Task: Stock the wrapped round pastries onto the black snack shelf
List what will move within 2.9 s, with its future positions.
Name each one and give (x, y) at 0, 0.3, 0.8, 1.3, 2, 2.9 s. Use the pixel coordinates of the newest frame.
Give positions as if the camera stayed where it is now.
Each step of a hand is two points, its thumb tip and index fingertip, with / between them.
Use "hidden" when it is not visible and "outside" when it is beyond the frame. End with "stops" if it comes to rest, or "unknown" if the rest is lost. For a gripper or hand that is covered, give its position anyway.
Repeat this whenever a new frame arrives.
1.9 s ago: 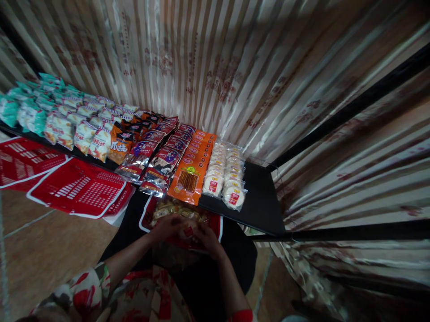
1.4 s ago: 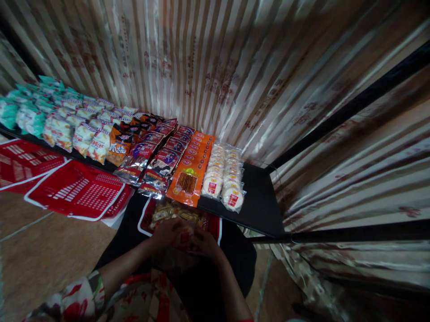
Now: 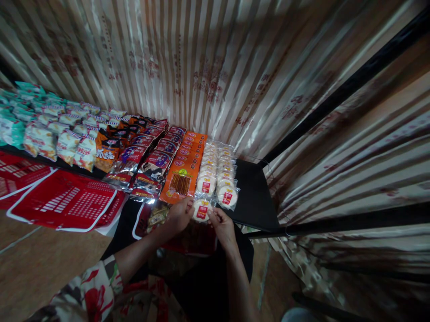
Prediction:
wrapped round white pastry with red label: (202, 210) (204, 204) (206, 195) (207, 192) stops
left hand: (193, 208)/(196, 203) (194, 203)/(196, 195) (196, 193)/(200, 185) (196, 192)/(200, 184) (197, 196)/(201, 184) (200, 196)/(205, 189)
right hand: (209, 211)/(208, 211) (213, 207)/(217, 200) (210, 205)/(213, 196) (206, 207)/(207, 197) stops

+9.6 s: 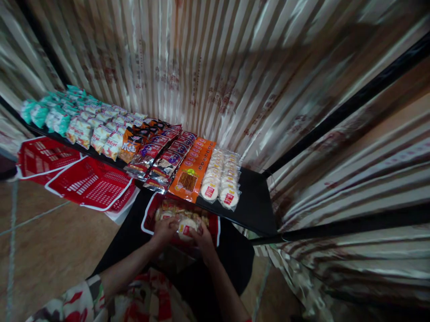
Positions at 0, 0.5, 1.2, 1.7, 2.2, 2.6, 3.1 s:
wrapped round white pastry with red label: (187, 229) (189, 230) (202, 215) (209, 205) (211, 199) stops
left hand: (177, 225)/(180, 225) (184, 219)/(185, 219) (198, 206)/(200, 198) (204, 199)/(203, 189) (208, 198)/(206, 183) (208, 198)/(208, 182) (208, 201)/(211, 189)
right hand: (190, 228)/(194, 218) (193, 230)/(195, 228) (209, 217)/(207, 218) (215, 206)/(215, 208) (217, 201)/(217, 203) (217, 201)/(223, 194) (226, 199)/(231, 190)

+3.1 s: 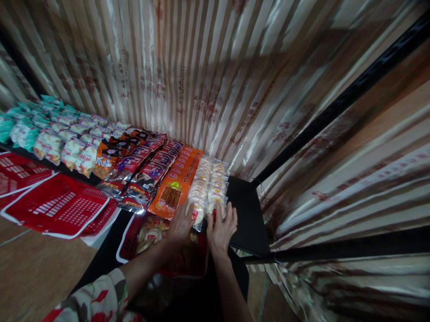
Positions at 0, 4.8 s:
left hand: (191, 218)/(194, 204) (152, 237)/(153, 236)
right hand: (210, 216)/(215, 205) (154, 240)/(152, 234)

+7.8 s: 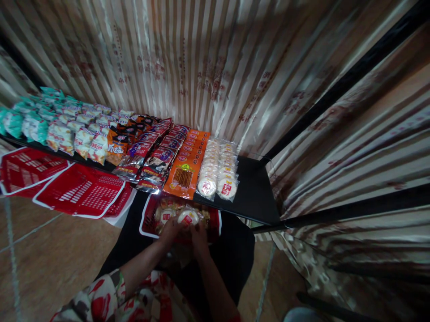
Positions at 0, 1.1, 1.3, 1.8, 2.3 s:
wrapped round white pastry with red label: (188, 218) (212, 218) (219, 214) (227, 200) (227, 197)
left hand: (183, 223)/(182, 222) (203, 220)/(206, 218) (210, 215)/(213, 212) (217, 204)/(220, 198) (219, 204)/(222, 193)
right hand: (191, 223)/(191, 218) (221, 222)/(223, 215) (227, 217)/(230, 210) (232, 205)/(237, 198) (230, 201)/(238, 196)

